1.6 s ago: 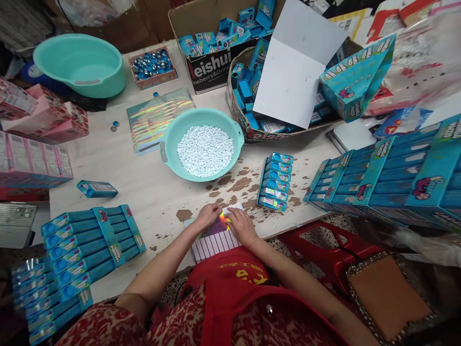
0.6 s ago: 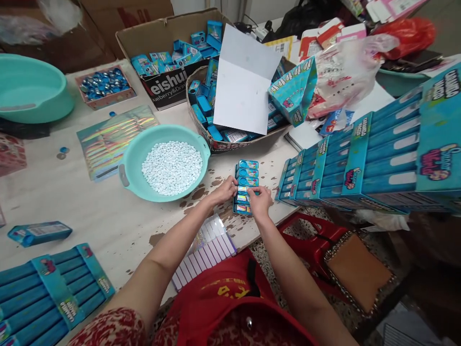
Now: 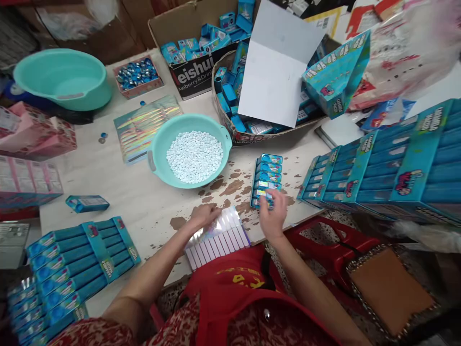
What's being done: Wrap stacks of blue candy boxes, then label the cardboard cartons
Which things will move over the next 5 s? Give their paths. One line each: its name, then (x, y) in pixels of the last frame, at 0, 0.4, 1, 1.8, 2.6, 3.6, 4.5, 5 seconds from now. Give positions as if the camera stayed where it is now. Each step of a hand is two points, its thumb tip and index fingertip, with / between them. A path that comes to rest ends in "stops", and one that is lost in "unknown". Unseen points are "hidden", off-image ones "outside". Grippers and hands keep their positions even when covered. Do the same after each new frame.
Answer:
holographic sticker sheet: (216, 238) (209, 247) (212, 242) (217, 240) (217, 240) (212, 240) (211, 240) (216, 237)
left hand: (222, 208)/(219, 212) (213, 230)/(213, 229) (209, 218)/(209, 223) (236, 211)/(236, 213) (255, 172)/(254, 168) (205, 232)/(205, 233) (207, 213)/(209, 214) (250, 182)/(251, 184)
right hand: (263, 197)/(264, 191) (223, 217)/(218, 216) (215, 224)/(210, 214) (242, 209)/(244, 213) (273, 174)/(280, 172) (228, 215)/(224, 214) (220, 223)/(221, 227) (263, 179)/(265, 183)

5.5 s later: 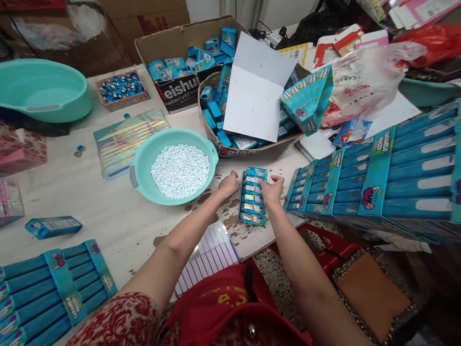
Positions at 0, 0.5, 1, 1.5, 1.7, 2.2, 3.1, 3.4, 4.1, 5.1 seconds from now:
holographic sticker sheet: (205, 257) (202, 258) (197, 263) (198, 262) (198, 262) (199, 262) (204, 258) (204, 258) (203, 258) (209, 238)
left hand: (243, 180)/(241, 176) (197, 231)/(190, 238) (185, 249)/(185, 251) (186, 245)/(186, 248) (185, 244)/(186, 248) (185, 239)/(188, 241) (244, 169)/(246, 167) (243, 172)/(241, 170) (215, 222)/(210, 222) (201, 207)/(204, 208)
right hand: (258, 180)/(267, 177) (239, 208)/(240, 203) (194, 247)/(188, 240) (192, 251)/(187, 239) (191, 251)/(187, 241) (199, 245)/(198, 251) (259, 170)/(260, 172) (262, 169)/(268, 169) (276, 207)/(265, 207) (274, 226)/(268, 228)

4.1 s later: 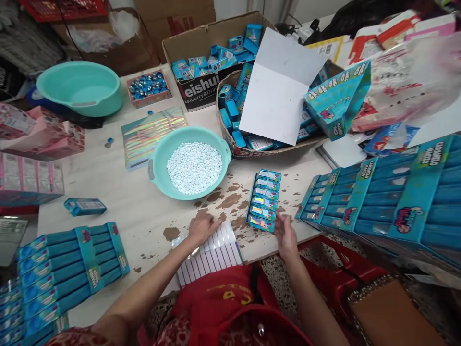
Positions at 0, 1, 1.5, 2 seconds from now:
holographic sticker sheet: (208, 253) (216, 234) (211, 230) (211, 230)
short stack of blue candy boxes: (264, 201) (264, 201) (268, 204) (229, 274)
left hand: (223, 220)/(218, 219) (211, 203)/(213, 205) (260, 190)/(259, 184) (222, 274)/(211, 236)
right hand: (288, 213)/(276, 212) (284, 233)/(277, 233) (277, 200)/(266, 195) (227, 275)/(232, 243)

